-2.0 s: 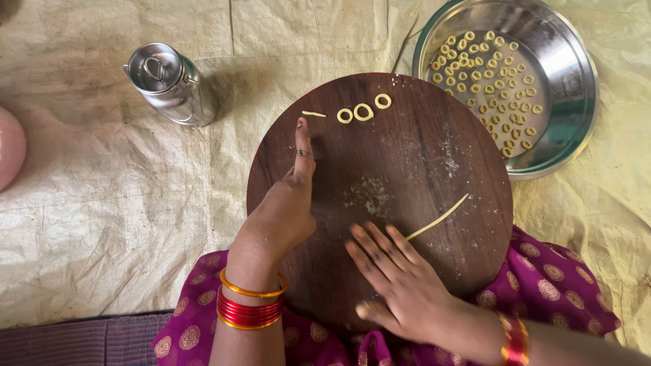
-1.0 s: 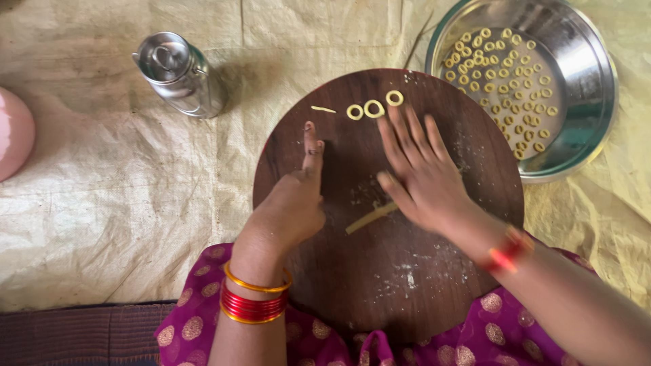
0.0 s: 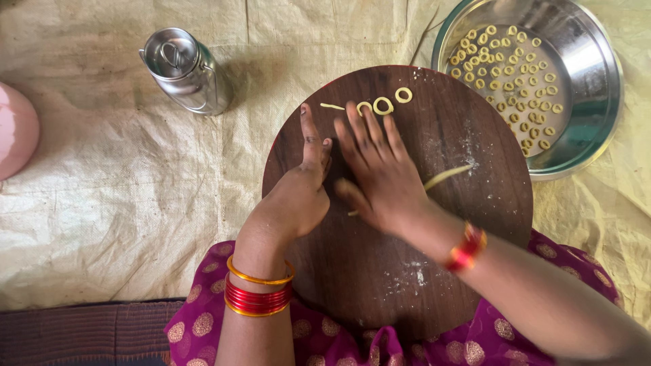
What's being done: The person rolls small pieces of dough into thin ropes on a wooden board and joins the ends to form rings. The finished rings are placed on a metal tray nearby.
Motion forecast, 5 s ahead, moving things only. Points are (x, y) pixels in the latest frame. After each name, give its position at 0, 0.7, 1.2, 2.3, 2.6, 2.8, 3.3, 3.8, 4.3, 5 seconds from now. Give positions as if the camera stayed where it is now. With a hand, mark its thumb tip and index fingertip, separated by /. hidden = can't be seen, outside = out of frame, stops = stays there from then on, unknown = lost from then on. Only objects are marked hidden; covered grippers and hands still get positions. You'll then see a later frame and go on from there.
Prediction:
long dough rope: (427, 184) (398, 197) (442, 219) (392, 226) (387, 228) (406, 221) (406, 190) (406, 184) (403, 180) (408, 194)
left hand: (310, 193)/(299, 105) (317, 200)/(303, 115) (315, 193)/(304, 114) (364, 240)/(359, 233) (356, 231)/(362, 235) (376, 237)/(372, 229) (384, 203)/(385, 193) (389, 200)/(393, 202) (389, 200)/(392, 203) (389, 185)/(390, 187)
right hand: (337, 186)/(345, 125) (388, 156)/(391, 103) (385, 276)/(388, 205) (401, 236)/(399, 222) (398, 232)/(397, 226) (397, 237)/(392, 209) (415, 194)/(414, 179) (420, 187)/(420, 172) (422, 185)/(420, 172) (415, 200)/(420, 179)

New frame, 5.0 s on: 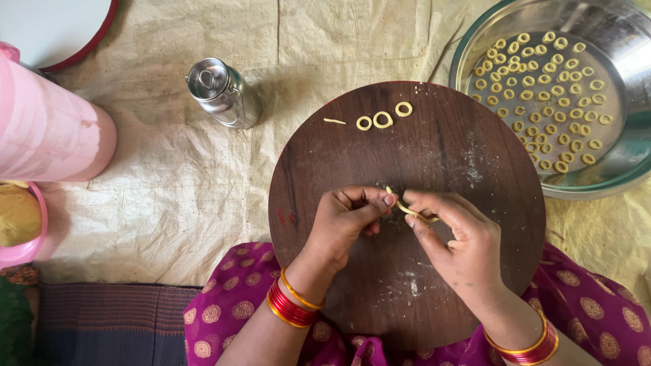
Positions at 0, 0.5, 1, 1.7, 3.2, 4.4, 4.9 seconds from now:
long dough rope: (405, 209) (414, 214) (412, 214) (435, 210) (423, 227) (412, 204) (413, 202)
small dough ring: hidden hidden (408, 205) (399, 206) (348, 156) stops
left hand: (388, 199)/(391, 202) (400, 212)/(398, 203) (397, 217)/(400, 208) (392, 216)/(393, 205) (407, 221)/(416, 207) (403, 221)/(402, 214) (402, 219)/(408, 218)
right hand: (410, 216)/(412, 194) (411, 216)/(428, 171) (413, 217)/(432, 170) (432, 204)/(457, 157) (422, 217)/(436, 161) (422, 207)/(421, 192) (422, 205)/(421, 191)

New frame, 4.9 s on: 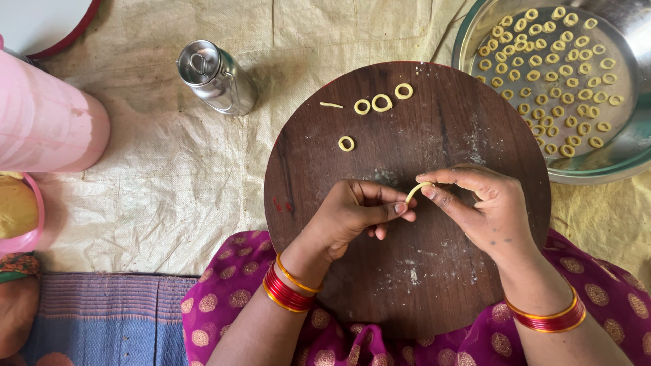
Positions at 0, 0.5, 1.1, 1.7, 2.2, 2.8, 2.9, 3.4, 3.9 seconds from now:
long dough rope: (416, 188) (408, 181) (404, 192) (415, 199) (422, 198) (439, 212) stops
small dough ring: hidden hidden hidden (406, 185) (405, 185) (364, 173) (365, 173) (364, 171) (336, 158)
left hand: (404, 206)/(411, 204) (393, 192)/(404, 186) (398, 189)/(400, 177) (399, 196)/(405, 180) (398, 198)/(406, 186) (357, 185)/(357, 182) (355, 187)/(354, 186) (354, 187)/(354, 190) (331, 166)/(335, 159)
right hand: (425, 191)/(424, 177) (417, 204)/(420, 178) (410, 203)/(411, 190) (418, 204)/(412, 191) (421, 202)/(416, 192) (430, 191)/(426, 178) stops

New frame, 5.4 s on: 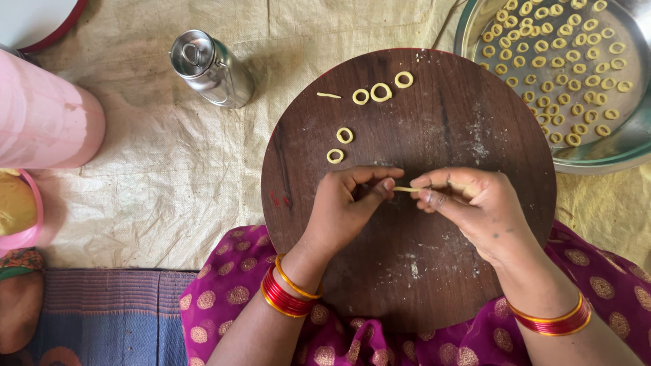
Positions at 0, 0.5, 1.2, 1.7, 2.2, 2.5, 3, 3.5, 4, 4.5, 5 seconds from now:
long dough rope: (406, 189) (411, 190) (411, 185) (403, 170) (398, 176) (399, 176) (400, 176) (404, 185) (407, 194) (405, 202) (402, 209)
left hand: (392, 184)/(398, 174) (401, 205)/(407, 200) (404, 202)/(409, 201) (391, 182)/(400, 177) (390, 177)/(399, 173) (393, 179)/(400, 172) (394, 183)/(401, 179) (394, 193)/(399, 189) (396, 204)/(405, 199) (396, 210)/(403, 206) (396, 210)/(402, 208)
right hand: (425, 197)/(416, 182) (424, 191)/(419, 174) (427, 185)/(425, 169) (422, 188)/(420, 173) (418, 195)/(412, 180) (409, 202)/(409, 183) (404, 196)/(407, 182) (404, 199)/(407, 186) (409, 207)/(407, 183) (419, 215)/(411, 194) (418, 202)/(408, 191)

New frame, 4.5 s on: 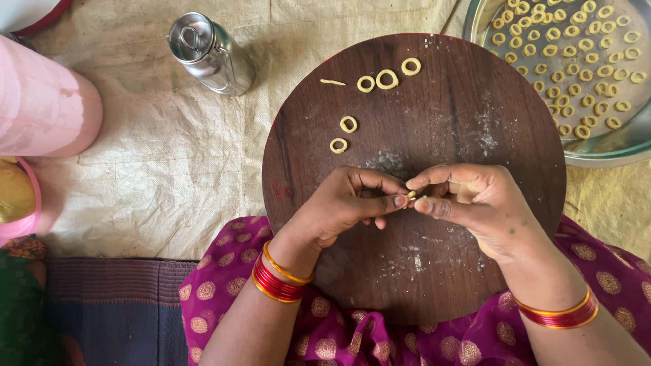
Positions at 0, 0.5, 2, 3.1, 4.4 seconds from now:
long dough rope: (411, 196) (407, 203) (394, 167) (363, 60) (363, 60)
short dough piece: (333, 81) (333, 81) (333, 81) (340, 81) (390, 175)
left hand: (401, 204)/(408, 200) (402, 205)/(407, 203) (383, 172)/(383, 164) (333, 61)/(340, 62) (347, 116)/(338, 120)
right hand: (425, 210)/(417, 188) (424, 196)/(414, 184) (430, 177)/(423, 163) (440, 168)/(427, 162) (443, 165)/(430, 159)

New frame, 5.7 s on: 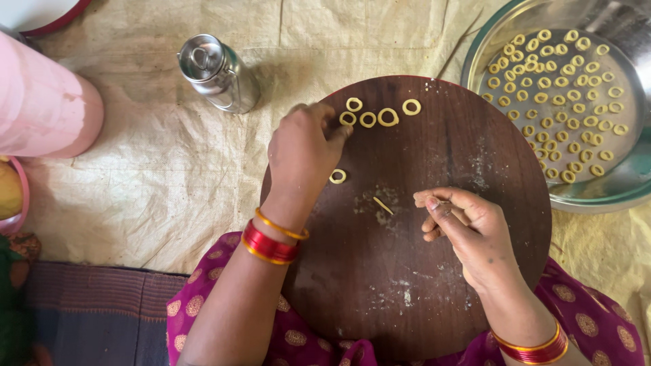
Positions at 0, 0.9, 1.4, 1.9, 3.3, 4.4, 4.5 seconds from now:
left hand: (345, 129)/(330, 121) (326, 161)/(330, 164) (369, 101)/(365, 98) (360, 88)/(362, 92) (369, 105)/(373, 105) (394, 128)/(384, 121) (391, 126)/(382, 121)

